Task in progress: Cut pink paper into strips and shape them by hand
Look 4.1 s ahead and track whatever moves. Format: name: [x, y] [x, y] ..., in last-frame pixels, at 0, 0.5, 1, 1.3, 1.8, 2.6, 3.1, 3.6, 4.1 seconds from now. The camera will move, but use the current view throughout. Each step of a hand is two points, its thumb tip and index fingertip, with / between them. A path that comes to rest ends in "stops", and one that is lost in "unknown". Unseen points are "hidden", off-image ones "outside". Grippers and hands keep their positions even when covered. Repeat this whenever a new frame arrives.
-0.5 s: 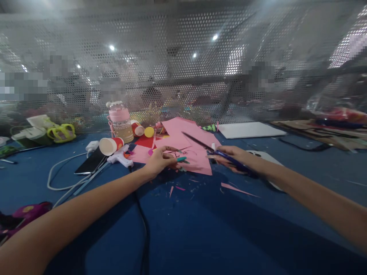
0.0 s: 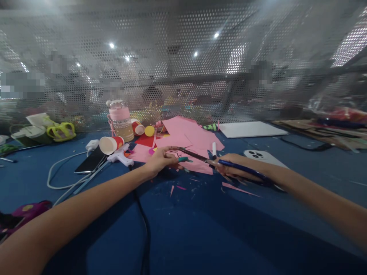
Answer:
blue-handled scissors: [225, 163] [224, 165] [222, 169] [222, 169] [220, 169] [220, 170] [220, 170] [217, 160] [218, 160]
left hand: [185, 160]/[182, 150] [183, 160]/[184, 150] [182, 165]/[188, 154] [183, 167]/[188, 155] [185, 167]/[189, 154] [186, 165]/[188, 154] [185, 165]/[188, 154] [181, 155]/[177, 142] [182, 154]/[180, 150]
right hand: [206, 167]/[226, 176] [206, 168]/[225, 176] [206, 171]/[225, 178] [206, 171]/[223, 178] [205, 172]/[221, 178] [206, 176]/[221, 179] [204, 179]/[220, 179] [210, 162]/[222, 167] [208, 160]/[221, 167]

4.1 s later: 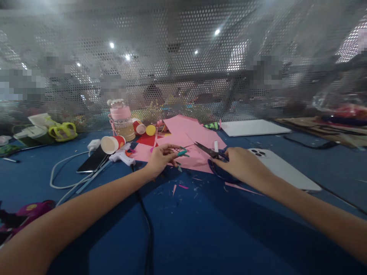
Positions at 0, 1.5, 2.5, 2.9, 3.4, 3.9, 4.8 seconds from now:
left hand: [185, 153]/[182, 149] [183, 157]/[175, 154] [178, 156]/[177, 160] [180, 154]/[179, 162] [180, 149]/[179, 162] [180, 150]/[179, 163] [178, 152]/[181, 158]
right hand: [211, 158]/[223, 166] [180, 148]/[187, 156] [179, 151]/[184, 157] [182, 148]/[185, 158] [183, 148]/[183, 160] [184, 147]/[187, 161] [183, 149]/[183, 161]

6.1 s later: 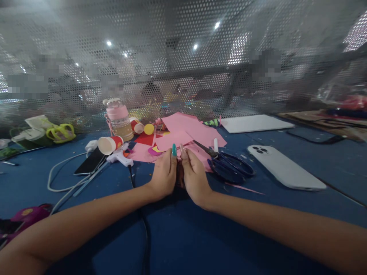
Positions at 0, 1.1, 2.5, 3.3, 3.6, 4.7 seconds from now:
left hand: [175, 151]/[180, 158] [175, 150]/[175, 158] [174, 153]/[177, 159] [174, 153]/[176, 159] stops

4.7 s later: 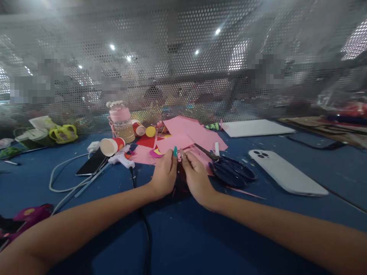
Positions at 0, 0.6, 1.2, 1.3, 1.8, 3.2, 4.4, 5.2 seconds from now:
left hand: [174, 155]/[176, 161] [175, 154]/[179, 161] [175, 155]/[176, 163] [175, 155]/[175, 163] [176, 153]/[177, 161] [184, 162]/[181, 151] [179, 156]/[174, 151] [151, 145]/[155, 140]
right hand: [180, 154]/[178, 161] [181, 154]/[180, 163] [182, 154]/[182, 164] [181, 154]/[182, 165] [180, 154]/[182, 165] [180, 151]/[182, 160] [192, 144]/[189, 156] [189, 144]/[189, 158]

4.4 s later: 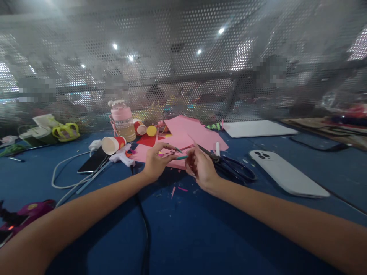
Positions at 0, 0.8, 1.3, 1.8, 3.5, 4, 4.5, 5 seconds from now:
rectangular pink paper sheet: [177, 141] [177, 141] [177, 143] [174, 133] hidden [187, 141] [178, 144] [175, 146]
left hand: [179, 155]/[174, 150] [152, 144]/[156, 139] [162, 155]/[168, 146] [156, 135]/[157, 139] [164, 148]/[164, 136] [172, 147]/[172, 143] [178, 151]/[173, 145] [173, 143]/[168, 142]

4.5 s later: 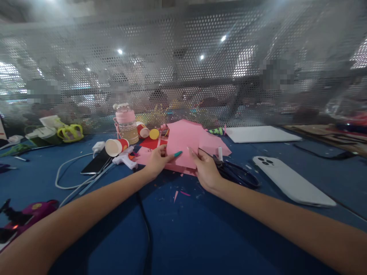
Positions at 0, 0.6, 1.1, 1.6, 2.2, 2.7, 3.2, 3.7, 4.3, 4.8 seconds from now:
blue-handled scissors: [226, 167] [226, 167] [226, 167] [226, 167] [226, 167] [226, 167] [226, 167] [224, 166] [230, 167] [241, 163]
rectangular pink paper sheet: [183, 147] [180, 150] [176, 152] [177, 152] [173, 147] [185, 156] [181, 155] [170, 153] [154, 154] [153, 152]
left hand: [181, 154]/[176, 149] [176, 147]/[171, 146] [170, 144]/[168, 145] unknown
right hand: [188, 150]/[188, 151] [182, 156]/[188, 157] [181, 158]/[183, 153] [183, 156]/[185, 152] [199, 141]/[192, 150] [186, 151]/[186, 146] [187, 151]/[189, 145] [221, 174]/[226, 163] [220, 169]/[229, 172] [235, 158]/[232, 172]

